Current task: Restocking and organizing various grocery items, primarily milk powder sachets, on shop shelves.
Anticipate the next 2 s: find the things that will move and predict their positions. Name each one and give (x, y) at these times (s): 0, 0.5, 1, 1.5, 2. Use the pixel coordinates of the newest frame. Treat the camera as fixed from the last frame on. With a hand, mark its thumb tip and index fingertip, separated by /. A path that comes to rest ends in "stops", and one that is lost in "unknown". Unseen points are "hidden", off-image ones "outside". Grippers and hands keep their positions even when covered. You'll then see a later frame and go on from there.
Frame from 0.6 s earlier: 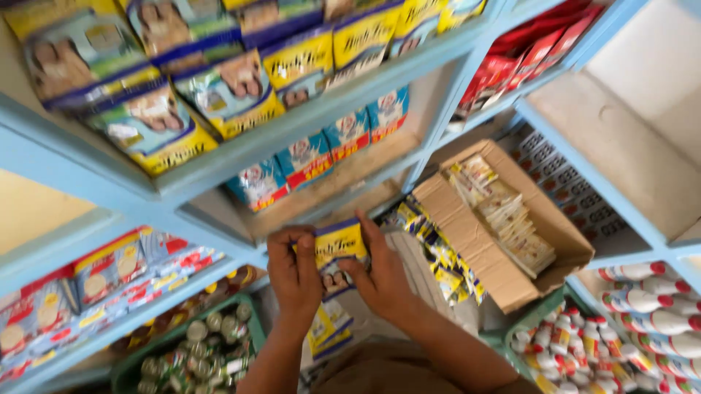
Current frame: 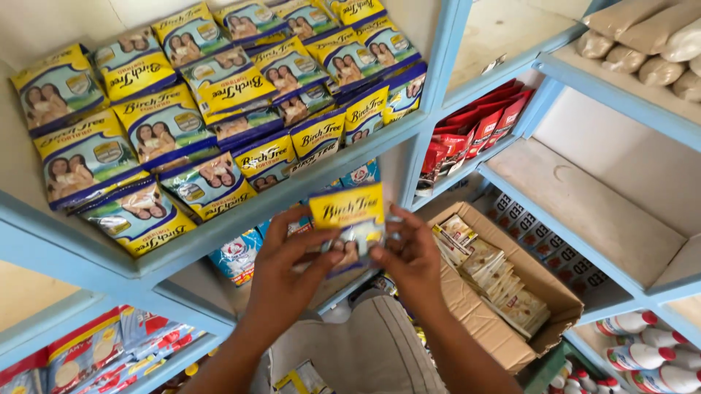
yellow Birch Tree milk powder sachet: (349, 227) (340, 10) (344, 34) (321, 33) (321, 33)
left hand: (333, 252)/(333, 227) (335, 13)/outside (339, 16)/(335, 21) (336, 143)/(352, 115) (296, 376)/(284, 353)
right hand: (375, 248)/(394, 207) (366, 8)/outside (353, 24)/(356, 19) (416, 168)/(403, 166) (311, 380)/(314, 371)

